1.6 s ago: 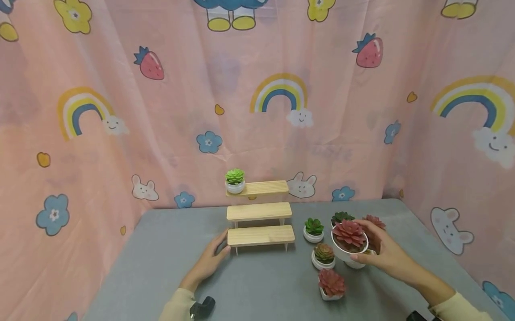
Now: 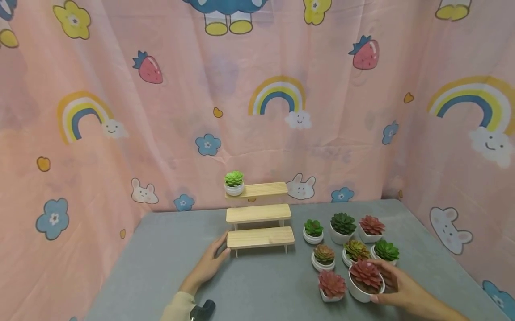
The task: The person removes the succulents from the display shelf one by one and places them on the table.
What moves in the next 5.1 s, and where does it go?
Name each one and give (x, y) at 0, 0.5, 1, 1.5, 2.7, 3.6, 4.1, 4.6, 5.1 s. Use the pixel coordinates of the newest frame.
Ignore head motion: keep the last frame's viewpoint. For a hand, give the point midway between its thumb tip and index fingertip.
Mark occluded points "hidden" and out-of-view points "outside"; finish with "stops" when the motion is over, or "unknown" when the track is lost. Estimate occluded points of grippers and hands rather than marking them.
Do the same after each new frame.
bright green succulent in white pot: (234, 184) (234, 184) (234, 184) (234, 184) (234, 184) (234, 182) (234, 183) (247, 181) (260, 183)
right hand: (375, 273) (371, 274) (378, 267) (368, 238) (289, 195) (246, 179) (240, 182) (251, 182) (264, 184)

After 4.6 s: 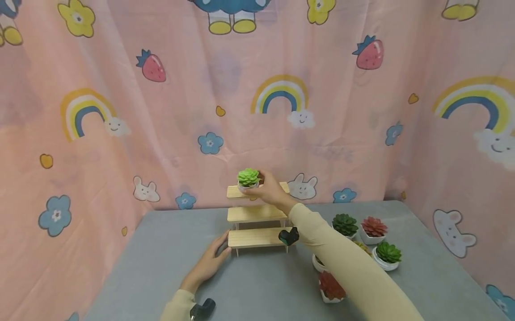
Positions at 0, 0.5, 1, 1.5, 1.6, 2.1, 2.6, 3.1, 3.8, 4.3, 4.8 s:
bright green succulent in white pot: (249, 180) (262, 183) (279, 187) (294, 195) (297, 195) (315, 204) (340, 216) (374, 237) (410, 275) (404, 280) (406, 280)
right hand: (253, 181) (266, 183) (283, 187) (297, 195) (300, 196) (318, 202) (343, 212) (376, 232) (412, 269) (406, 273) (406, 269)

